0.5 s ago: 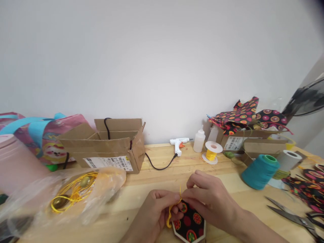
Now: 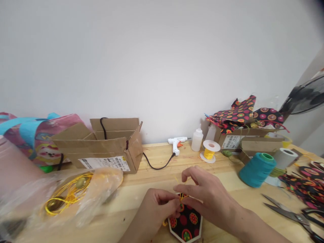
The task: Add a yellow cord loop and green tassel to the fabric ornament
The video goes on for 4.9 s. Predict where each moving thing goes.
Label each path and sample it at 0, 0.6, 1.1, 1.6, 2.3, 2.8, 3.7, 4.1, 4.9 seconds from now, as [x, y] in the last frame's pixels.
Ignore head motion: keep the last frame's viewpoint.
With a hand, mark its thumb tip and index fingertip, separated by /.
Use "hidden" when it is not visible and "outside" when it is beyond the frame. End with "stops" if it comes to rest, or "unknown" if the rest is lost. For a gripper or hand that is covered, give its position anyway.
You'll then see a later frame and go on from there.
black patterned octagonal fabric ornament: [185, 221] [186, 220] [185, 216] [186, 218] [181, 214] [179, 211] [182, 209] stops
yellow cord loop: [181, 198] [182, 197] [177, 188] [179, 192] [183, 199] [175, 184] [176, 185] [178, 192] [179, 189]
left hand: [181, 201]/[185, 211] [186, 201]/[189, 208] [178, 193]/[180, 202] [180, 195]/[182, 205] [181, 202]/[185, 214] [173, 185]/[175, 195] [173, 187]/[176, 195] [178, 195]/[184, 199] [175, 189]/[180, 194]
right hand: [185, 195]/[175, 190] [185, 191]/[183, 194] [182, 186]/[175, 177] [180, 191]/[178, 196] [188, 186]/[186, 189] [184, 194]/[183, 199] [177, 198]/[175, 200] [183, 196]/[179, 201] [174, 199]/[176, 202]

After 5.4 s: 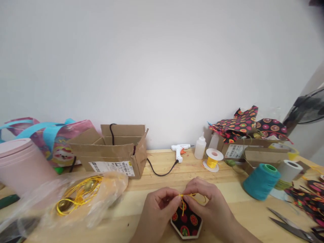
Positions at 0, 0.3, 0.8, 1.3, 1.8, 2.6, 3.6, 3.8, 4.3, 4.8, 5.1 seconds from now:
black patterned octagonal fabric ornament: [186, 218] [188, 220] [192, 223] [189, 217] [187, 218] [188, 218] [185, 218] [184, 219] [186, 219] stops
yellow cord loop: [183, 197] [183, 199] [185, 206] [183, 199] [181, 192] [184, 203] [181, 191] [179, 192] [180, 197] [180, 202] [186, 201]
left hand: [182, 196]/[183, 201] [183, 199]/[185, 202] [185, 199]/[185, 207] [182, 201]/[184, 205] [180, 192]/[181, 196] [184, 203]/[191, 209] [177, 191]/[179, 196] [178, 192]/[179, 197] [182, 198]/[188, 196] [182, 203]/[189, 209] [180, 202]/[185, 202]
right hand: [186, 195]/[184, 199] [188, 196]/[184, 200] [188, 202]/[184, 203] [186, 197]/[185, 204] [177, 203]/[177, 205] [187, 196]/[186, 201] [181, 196]/[179, 204] [182, 204]/[181, 206] [186, 196]/[182, 200] [185, 196]/[184, 201] [183, 191]/[186, 204]

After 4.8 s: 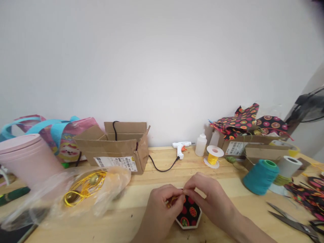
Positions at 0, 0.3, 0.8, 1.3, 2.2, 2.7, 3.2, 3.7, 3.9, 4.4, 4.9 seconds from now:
black patterned octagonal fabric ornament: [188, 210] [188, 209] [184, 209] [189, 211] [189, 214] [189, 214] [189, 215] [189, 217] [188, 217] [188, 213] [189, 216]
yellow cord loop: [181, 194] [186, 193] [182, 187] [183, 191] [184, 194] [180, 191] [182, 193] [183, 197] [182, 196] [180, 190] [182, 192]
left hand: [183, 195]/[189, 200] [181, 194]/[186, 194] [179, 185]/[180, 190] [182, 190]/[186, 195] [184, 199]/[188, 196] [182, 194]/[185, 192] [182, 196]/[185, 195] [184, 196]/[183, 201] [183, 196]/[182, 201] [179, 187]/[179, 198] [179, 191]/[182, 195]
right hand: [186, 188]/[185, 194] [184, 183]/[186, 196] [179, 193]/[185, 205] [186, 186]/[185, 192] [186, 189]/[186, 194] [189, 190]/[182, 183] [189, 190]/[183, 192] [188, 194]/[185, 199] [188, 193]/[185, 198] [194, 187]/[188, 182] [187, 196]/[178, 190]

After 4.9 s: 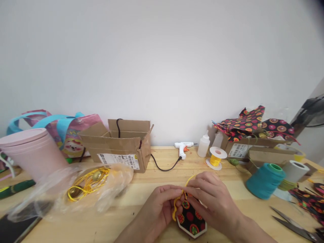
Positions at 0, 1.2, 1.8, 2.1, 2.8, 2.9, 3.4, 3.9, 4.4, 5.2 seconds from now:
black patterned octagonal fabric ornament: [192, 217] [189, 210] [192, 212] [192, 207] [192, 208] [192, 209] [189, 211] [192, 211] [191, 214] [200, 220]
yellow cord loop: [185, 192] [176, 198] [195, 201] [191, 198] [192, 199] [193, 200] [198, 204] [187, 189] [187, 191] [189, 199]
left hand: [182, 191]/[185, 195] [185, 194]/[189, 198] [188, 201]/[196, 197] [185, 196]/[192, 197] [185, 199]/[195, 198] [186, 202]/[196, 201] [189, 203]/[200, 202] [186, 191]/[187, 193] [187, 191]/[187, 195] [190, 200]/[193, 201]
right hand: [190, 196]/[181, 190] [185, 190]/[185, 194] [193, 197]/[194, 201] [190, 194]/[192, 199] [189, 192]/[192, 198] [190, 192]/[193, 201] [197, 200]/[202, 207] [186, 192]/[187, 196] [192, 193]/[190, 202] [190, 195]/[186, 200]

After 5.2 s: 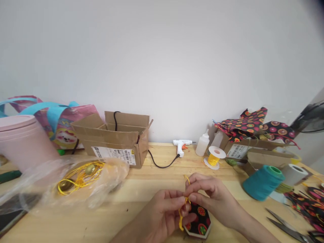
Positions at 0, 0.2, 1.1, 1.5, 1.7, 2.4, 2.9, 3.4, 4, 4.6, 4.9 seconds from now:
black patterned octagonal fabric ornament: [197, 220] [199, 219] [194, 219] [195, 219] [194, 220] [197, 228] [193, 226] [190, 222] [190, 219] stops
left hand: [187, 199]/[191, 200] [187, 200]/[192, 198] [189, 203]/[190, 206] [186, 200]/[189, 199] [184, 198]/[185, 203] [182, 202]/[182, 208] [184, 202]/[183, 210] [188, 205]/[189, 207] [187, 200]/[192, 205] [187, 197]/[191, 208] [190, 203]/[194, 205]
right hand: [188, 195]/[183, 199] [189, 195]/[184, 199] [190, 197]/[182, 199] [189, 197]/[181, 197] [191, 196]/[182, 194] [190, 203]/[186, 202] [191, 199]/[187, 204] [189, 200]/[189, 202] [191, 197]/[192, 203] [192, 197]/[194, 204] [190, 198]/[194, 205]

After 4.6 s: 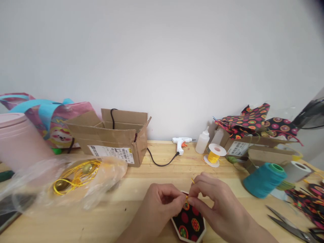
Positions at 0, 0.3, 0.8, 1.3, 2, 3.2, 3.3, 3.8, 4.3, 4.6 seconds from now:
black patterned octagonal fabric ornament: [189, 219] [191, 218] [189, 219] [187, 217] [191, 223] [194, 225] [193, 224] [195, 216] [191, 216] [188, 216]
yellow cord loop: [187, 198] [188, 200] [187, 197] [183, 193] [185, 195] [185, 194] [185, 193] [182, 186] stops
left hand: [186, 196]/[190, 208] [190, 203]/[194, 205] [186, 199]/[189, 203] [183, 194]/[185, 197] [189, 196]/[188, 197] [187, 192]/[188, 204] [186, 191]/[190, 204] [183, 185]/[182, 195] [185, 187]/[184, 193] [185, 187]/[183, 194]
right hand: [192, 196]/[193, 203] [189, 198]/[194, 204] [187, 201]/[190, 201] [188, 196]/[183, 199] [192, 197]/[186, 200] [191, 196]/[185, 199] [191, 196]/[185, 199] [194, 183]/[189, 179] [195, 176]/[197, 174] [197, 178]/[194, 167]

